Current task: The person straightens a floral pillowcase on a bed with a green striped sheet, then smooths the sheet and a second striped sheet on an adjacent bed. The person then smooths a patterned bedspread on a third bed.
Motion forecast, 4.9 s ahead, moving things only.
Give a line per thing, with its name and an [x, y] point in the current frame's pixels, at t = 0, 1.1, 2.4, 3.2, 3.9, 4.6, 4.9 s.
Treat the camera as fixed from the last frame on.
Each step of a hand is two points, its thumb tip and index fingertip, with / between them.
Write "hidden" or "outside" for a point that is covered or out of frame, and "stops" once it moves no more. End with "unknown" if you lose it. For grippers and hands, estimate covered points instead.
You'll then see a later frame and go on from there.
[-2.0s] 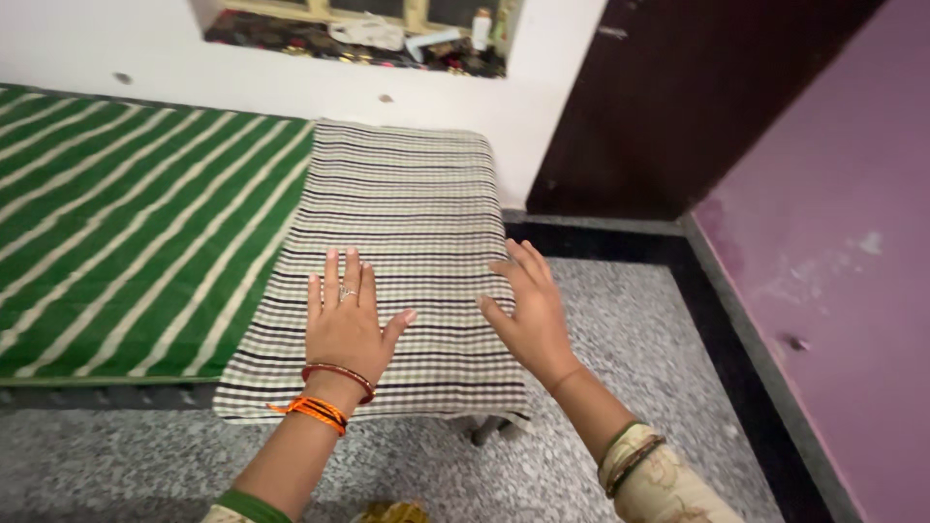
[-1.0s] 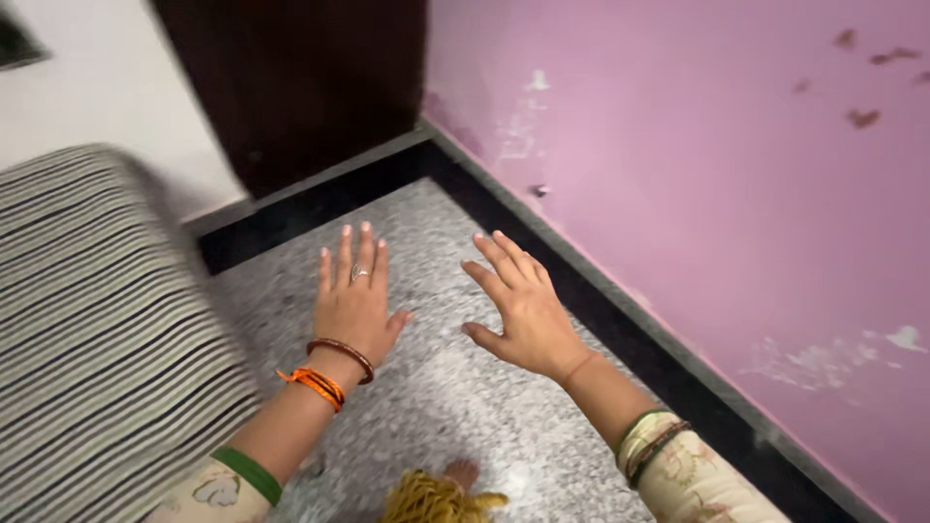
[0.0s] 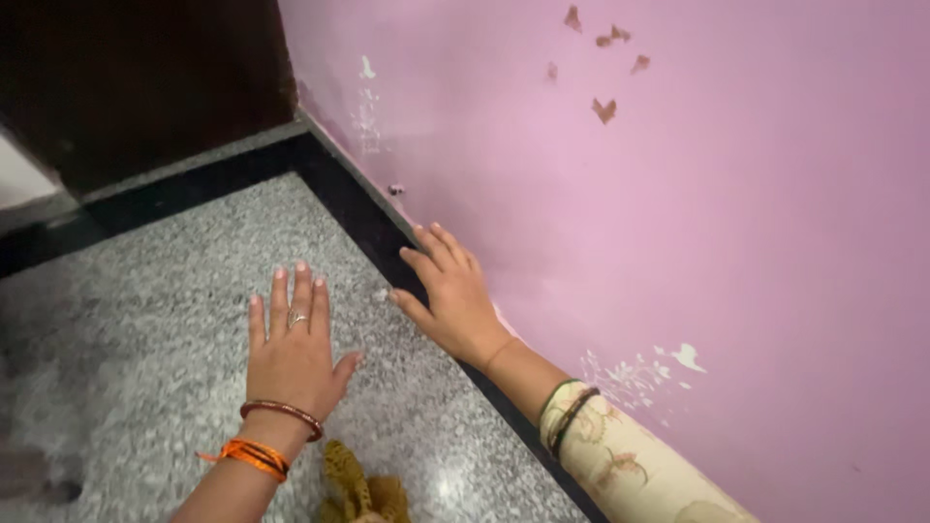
left hand: [358, 356]/[319, 276] outside unknown
right hand: [396, 296]/[408, 247] outside unknown

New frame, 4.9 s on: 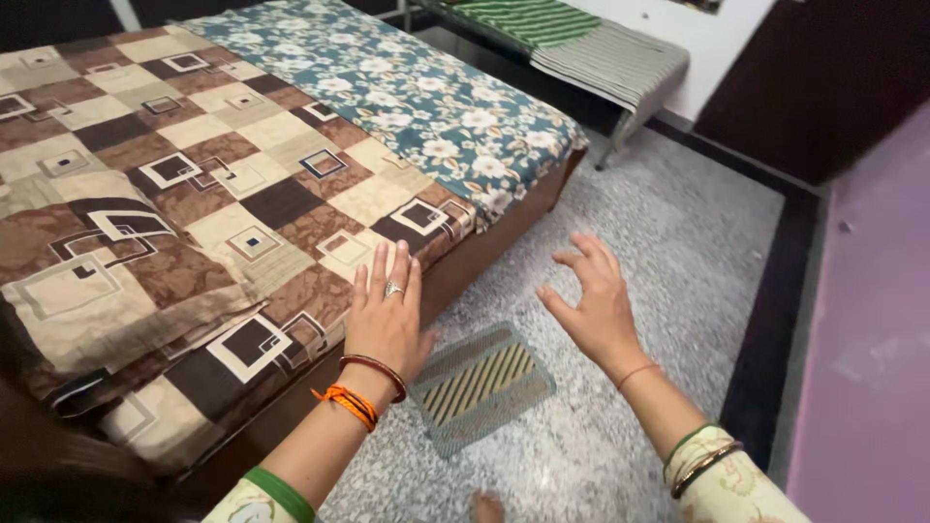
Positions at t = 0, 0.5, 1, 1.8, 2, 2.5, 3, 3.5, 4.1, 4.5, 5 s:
left hand: [433, 335]/[411, 256] [405, 397]/[389, 342] [392, 416]/[369, 425] [148, 382]/[36, 319] [71, 363]/outside [88, 301]/outside [199, 270]/[92, 185] [362, 301]/[305, 208] [578, 493]/[592, 392] outside outside
right hand: [543, 296]/[557, 263] [528, 395]/[546, 354] [510, 427]/[526, 386] [279, 339]/[285, 270] [226, 337]/[221, 249] [207, 274]/[189, 172] [328, 251]/[334, 157] [478, 289]/[505, 205] outside/[762, 511] outside outside

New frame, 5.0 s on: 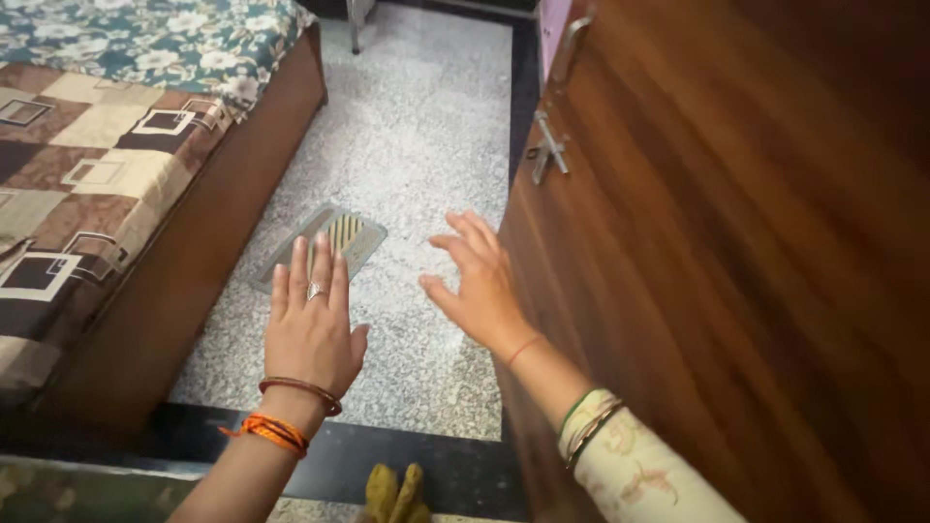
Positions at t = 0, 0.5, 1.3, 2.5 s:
left hand: [362, 329]/[337, 254] outside outside outside
right hand: [424, 276]/[433, 242] outside outside outside

